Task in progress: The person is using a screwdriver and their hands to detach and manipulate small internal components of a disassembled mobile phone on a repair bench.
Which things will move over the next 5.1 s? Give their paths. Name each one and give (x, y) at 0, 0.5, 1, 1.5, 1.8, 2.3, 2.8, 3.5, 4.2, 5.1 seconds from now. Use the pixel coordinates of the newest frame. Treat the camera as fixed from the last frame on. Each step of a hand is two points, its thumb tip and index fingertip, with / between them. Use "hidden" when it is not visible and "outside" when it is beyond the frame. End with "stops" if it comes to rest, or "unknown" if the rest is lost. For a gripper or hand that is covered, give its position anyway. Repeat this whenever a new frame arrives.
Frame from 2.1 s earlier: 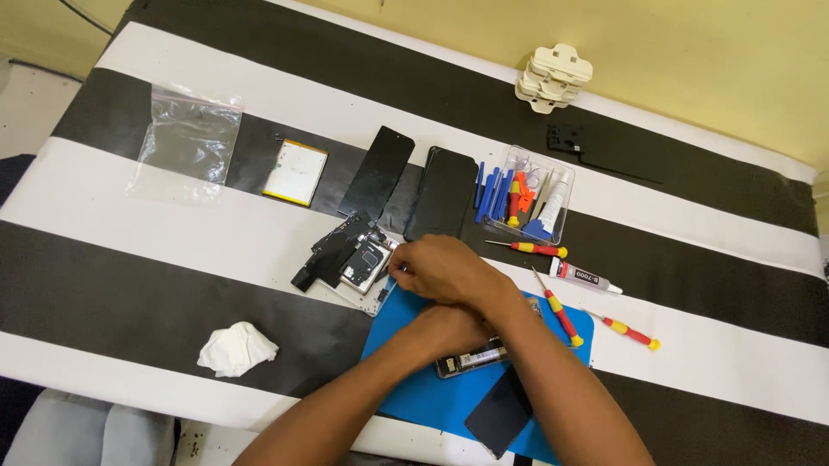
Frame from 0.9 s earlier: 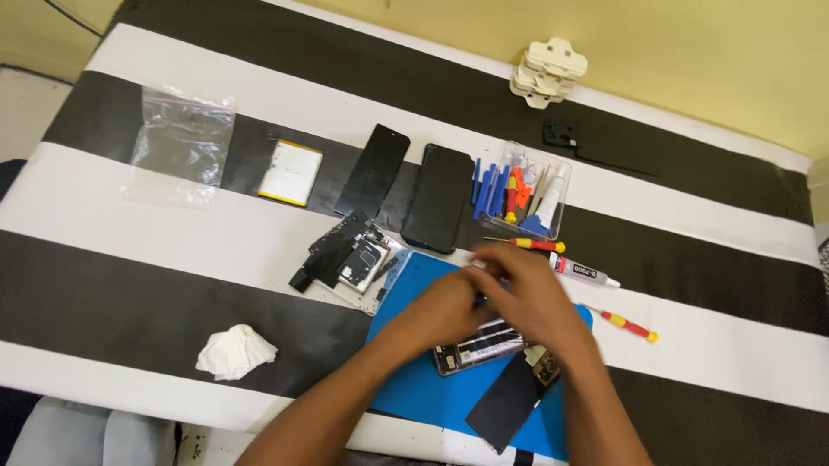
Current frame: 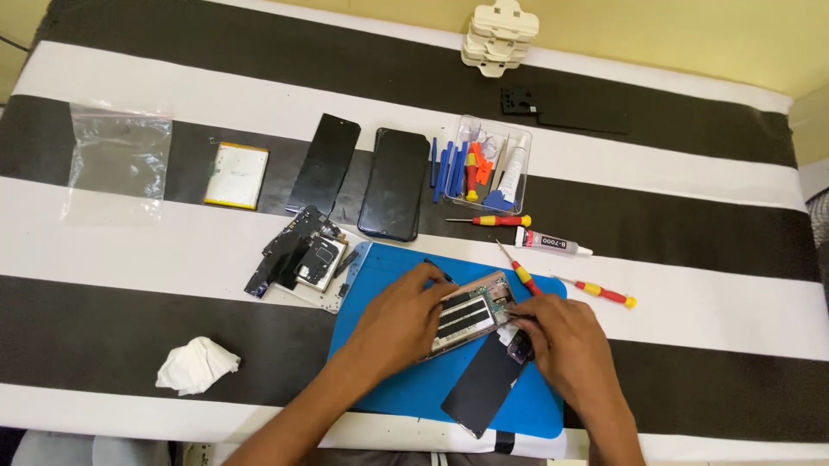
black flex cable with small circuit board: hidden hidden hidden hidden (428, 319) (430, 317) (429, 311) (424, 304) (410, 286) (437, 301)
black tweezers: (513, 315) (471, 326) (458, 324) (449, 322) (449, 324) (471, 331) (483, 329) (485, 332) (487, 335) hidden
left hand: (440, 305)/(453, 285) (449, 291)/(475, 284) (449, 289)/(474, 294) (444, 288)/(460, 288) (424, 307)/(432, 309) (427, 307)/(427, 312) (429, 307)/(428, 311) (422, 311)/(425, 315) (405, 287)/(410, 291) (427, 308)/(435, 300)
right hand: (520, 323)/(513, 308) (482, 341)/(480, 318) (466, 339)/(464, 316) (459, 336)/(457, 316) (461, 340)/(459, 318) (481, 345)/(479, 325) (488, 344)/(490, 323) (487, 343)/(488, 324) (483, 348)/(490, 321) (443, 316)/(439, 308)

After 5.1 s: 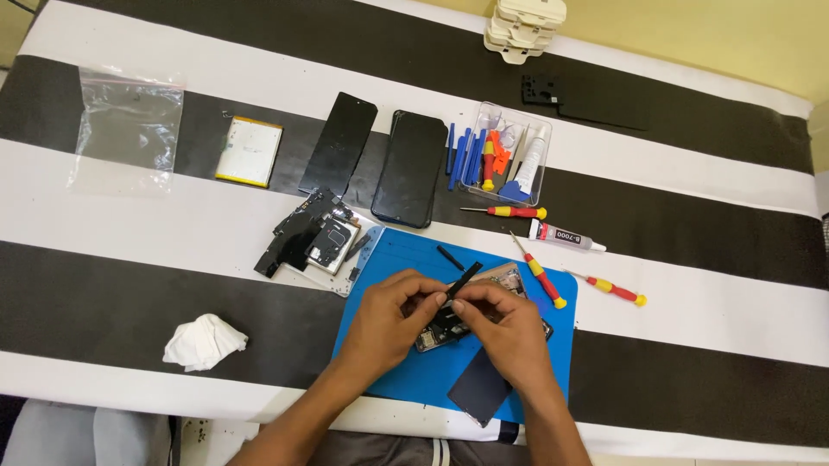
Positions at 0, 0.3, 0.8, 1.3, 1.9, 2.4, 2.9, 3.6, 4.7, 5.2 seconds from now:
black flex cable with small circuit board: (451, 290) (445, 293) (434, 295) (434, 283) (434, 285) (431, 283) (429, 284) (425, 285) stops
left hand: (441, 296)/(449, 288) (435, 298)/(442, 287) (424, 293)/(428, 295) (430, 294)/(432, 290) (430, 297)/(432, 291) (427, 295)/(426, 283) (425, 292)/(424, 283) (422, 292)/(422, 287) (418, 288)/(423, 290) (421, 293)/(422, 296)
right hand: (455, 304)/(452, 297) (450, 305)/(450, 299) (440, 315)/(443, 297) (442, 295)/(442, 292) (439, 301)/(436, 292) (436, 297)/(433, 291) (434, 295)/(431, 289) (431, 298)/(428, 294) (429, 291)/(432, 282) (431, 298)/(432, 297)

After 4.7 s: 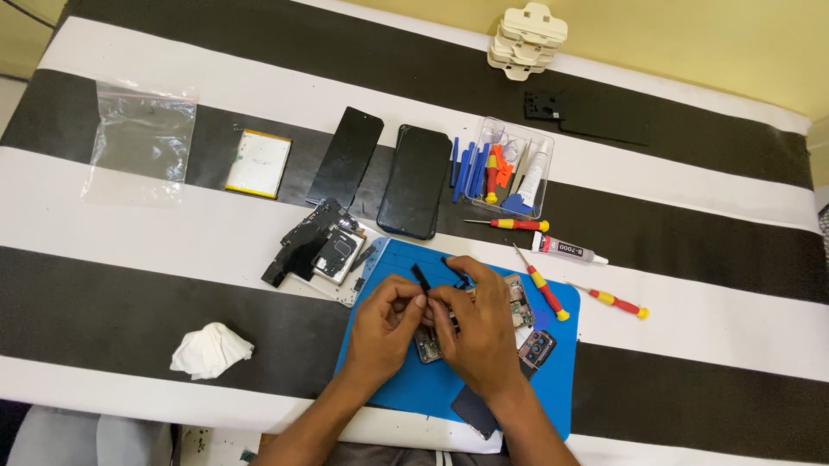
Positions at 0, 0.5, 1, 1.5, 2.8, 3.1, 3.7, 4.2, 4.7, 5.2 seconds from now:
black flex cable with small circuit board: (425, 286) (426, 292) (426, 296) (424, 293) (454, 289) (459, 293) (458, 292) (426, 268) (421, 273) (432, 284)
left hand: (421, 298)/(427, 300) (425, 303)/(425, 306) (425, 306)/(422, 313) (426, 309)/(423, 316) (435, 305)/(435, 293) (438, 310)/(438, 302) (437, 311)/(436, 303) (408, 281)/(413, 271) (405, 284)/(411, 277) (415, 296)/(421, 287)
right hand: (433, 301)/(435, 292) (435, 308)/(435, 306) (430, 311)/(435, 307) (430, 309)/(440, 308) (446, 293)/(442, 303) (450, 297)/(446, 306) (446, 303)/(447, 309) (481, 302)/(475, 295) (489, 364)/(494, 352) (456, 325)/(458, 307)

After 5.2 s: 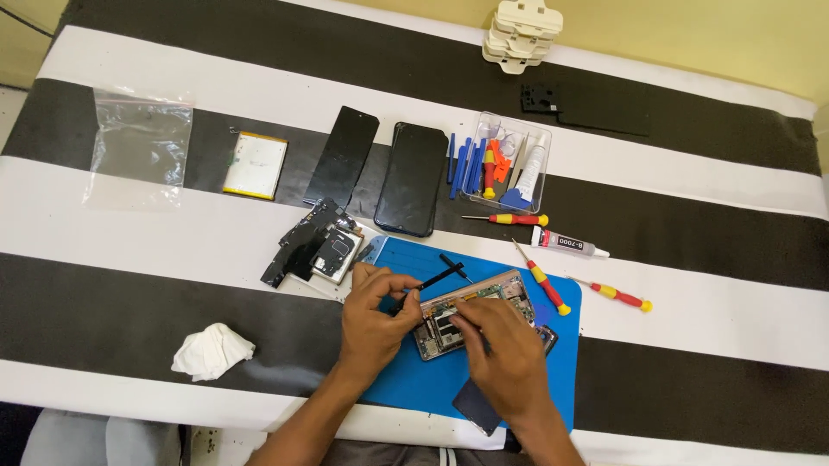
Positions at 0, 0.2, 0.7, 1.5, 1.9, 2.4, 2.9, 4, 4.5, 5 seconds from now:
black flex cable with small circuit board: (430, 281) (430, 283) (433, 286) (432, 286) (430, 286) (409, 317) (420, 323) (419, 279) (407, 354) (423, 374)
left hand: (413, 293)/(419, 284) (414, 292)/(419, 285) (417, 298)/(422, 292) (415, 297)/(424, 291) (416, 295)/(423, 291) (429, 310)/(430, 312) (435, 314)/(417, 333) (422, 302)/(428, 281) (410, 312)/(429, 316) (430, 346)/(430, 342)
right hand: (455, 322)/(456, 303) (444, 308)/(447, 298) (442, 305)/(443, 292) (455, 300)/(453, 286) (476, 307)/(476, 295) (404, 293)/(401, 292) (376, 286)/(379, 287) (463, 303)/(456, 300) (449, 332)/(450, 322) (451, 329)/(446, 332)

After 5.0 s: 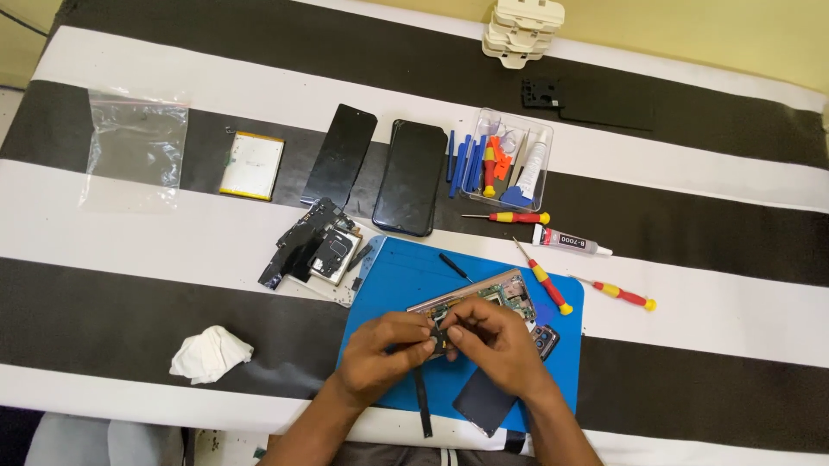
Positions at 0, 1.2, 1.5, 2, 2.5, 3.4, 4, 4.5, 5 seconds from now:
black flex cable with small circuit board: (421, 375) (427, 317) (428, 316) (430, 316) (431, 317) (417, 300) (423, 285) (443, 305) (428, 268)
black tweezers: hidden (473, 322) (473, 323) (474, 324) (473, 325) (460, 366) hidden hidden hidden
left hand: (429, 347)/(429, 343) (435, 323)/(436, 327) (435, 326)/(434, 329) (436, 328)/(435, 331) (437, 330)/(413, 340) (436, 325)/(442, 345) (422, 315)/(424, 317) (436, 318)/(445, 314) (418, 294)/(416, 309)
right hand: (450, 330)/(444, 332) (451, 319)/(447, 316) (450, 321)/(448, 319) (452, 323)/(448, 320) (449, 321)/(446, 322) (445, 333)/(451, 325) (443, 323)/(449, 308) (453, 315)/(452, 308) (446, 312)/(449, 304)

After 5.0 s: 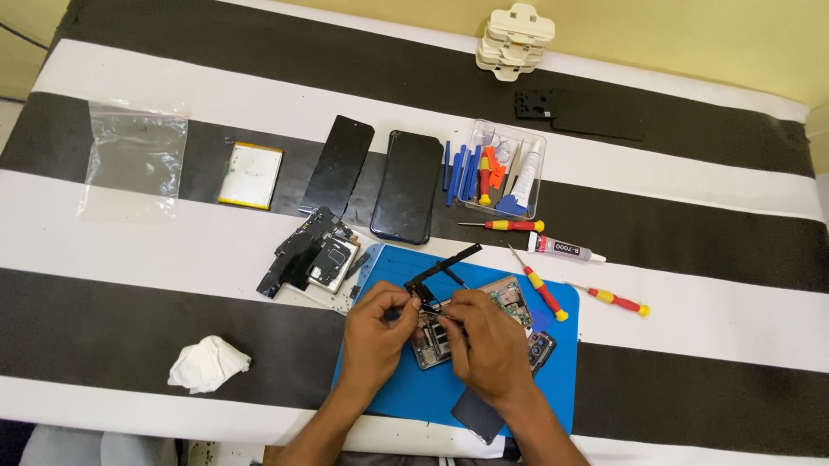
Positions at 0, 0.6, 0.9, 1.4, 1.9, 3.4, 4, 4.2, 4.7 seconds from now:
black flex cable with small circuit board: (426, 276) (427, 277) (425, 276) (422, 276) (422, 277) (447, 296) (448, 305) stops
left hand: (417, 301)/(415, 316) (416, 304)/(416, 319) (418, 306)/(416, 322) (415, 304)/(412, 324) (413, 304)/(411, 321) (421, 319)/(421, 311) (421, 321)/(423, 308) stops

